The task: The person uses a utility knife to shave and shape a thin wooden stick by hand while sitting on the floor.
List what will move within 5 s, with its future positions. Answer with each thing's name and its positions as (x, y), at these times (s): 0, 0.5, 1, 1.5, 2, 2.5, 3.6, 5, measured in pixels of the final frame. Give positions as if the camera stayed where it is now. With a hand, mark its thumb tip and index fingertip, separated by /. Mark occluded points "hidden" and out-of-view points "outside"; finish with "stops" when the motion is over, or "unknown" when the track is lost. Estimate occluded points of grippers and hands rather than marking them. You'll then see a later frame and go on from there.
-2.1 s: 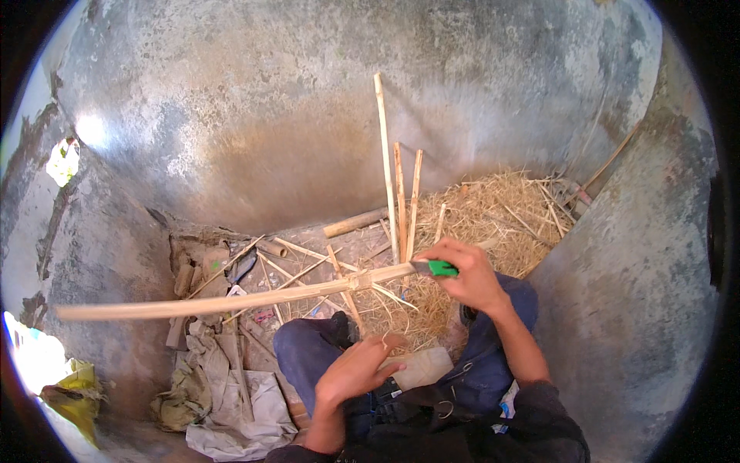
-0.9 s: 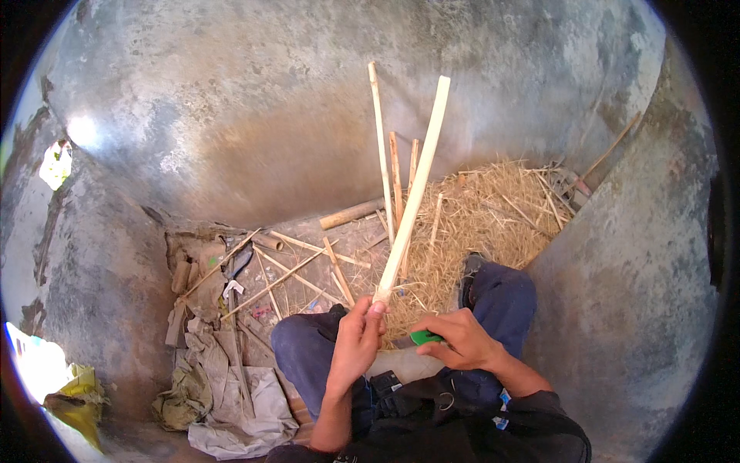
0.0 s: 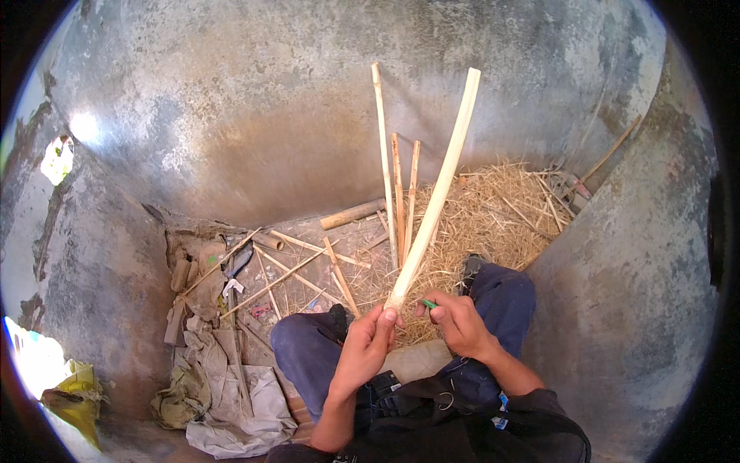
long flat pale bamboo stick: (438, 197) (442, 193) (439, 196) (438, 203) (467, 214) (463, 197) (440, 200) (451, 199)
green utility knife: (429, 304) (423, 307) (421, 305) (418, 303) (455, 284) (430, 311) (418, 301) (417, 309)
left hand: (391, 310)/(400, 324) (392, 312)/(398, 324) (388, 312)/(393, 329) (389, 309)/(387, 330) (401, 319)/(396, 335) (392, 309)/(396, 338) (388, 302)/(387, 330) (383, 312)/(382, 347)
right hand: (429, 308)/(420, 308) (420, 315)/(422, 302) (416, 314)/(427, 303) (412, 310)/(421, 297) (454, 288)/(442, 295) (423, 321)/(428, 308) (409, 309)/(422, 298) (411, 321)/(419, 303)

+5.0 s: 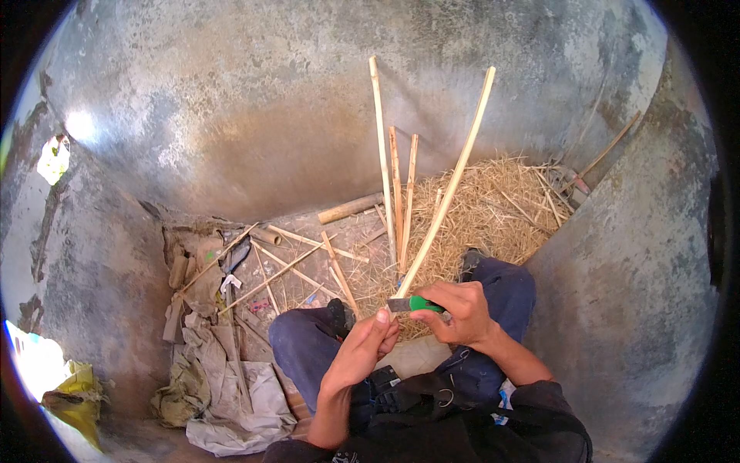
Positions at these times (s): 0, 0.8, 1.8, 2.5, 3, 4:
long flat pale bamboo stick: (450, 192) (437, 205) (441, 220) (381, 240) (432, 204) (432, 259)
green utility knife: (416, 304) (417, 306) (437, 271) (464, 214) (405, 305) (494, 179)
left hand: (381, 307)/(381, 343) (377, 318)/(382, 347) (375, 328)/(378, 356) (344, 335)/(348, 354) (382, 318)/(383, 336) (371, 355)/(371, 379)
right hand: (410, 316)/(419, 298) (412, 316)/(419, 299) (432, 279)/(441, 265) (459, 218)/(467, 220) (398, 316)/(407, 299) (488, 182)/(489, 180)

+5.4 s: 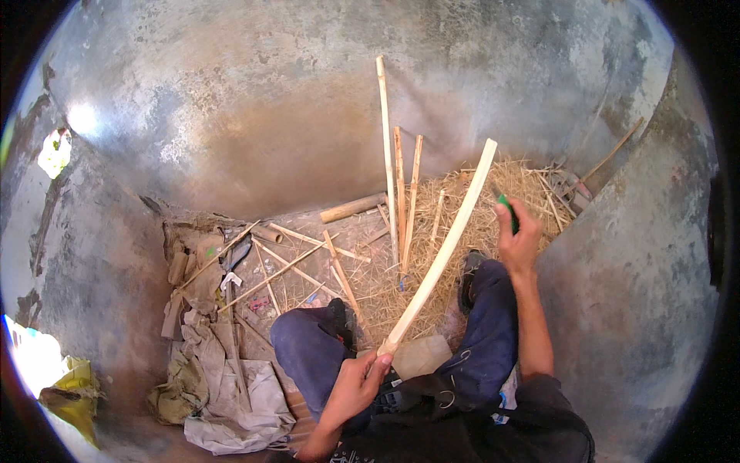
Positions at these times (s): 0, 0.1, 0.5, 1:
long flat pale bamboo stick: (445, 252) (428, 249) (441, 210) (434, 208)
green utility knife: (504, 203) (498, 215) (409, 313) (407, 308)
left hand: (387, 355)/(383, 367) (382, 350)/(379, 363) (389, 330)/(385, 339) (389, 327)/(385, 334)
right hand: (492, 211)/(495, 209) (489, 220)/(493, 217) (403, 324)/(411, 309) (403, 317)/(413, 301)

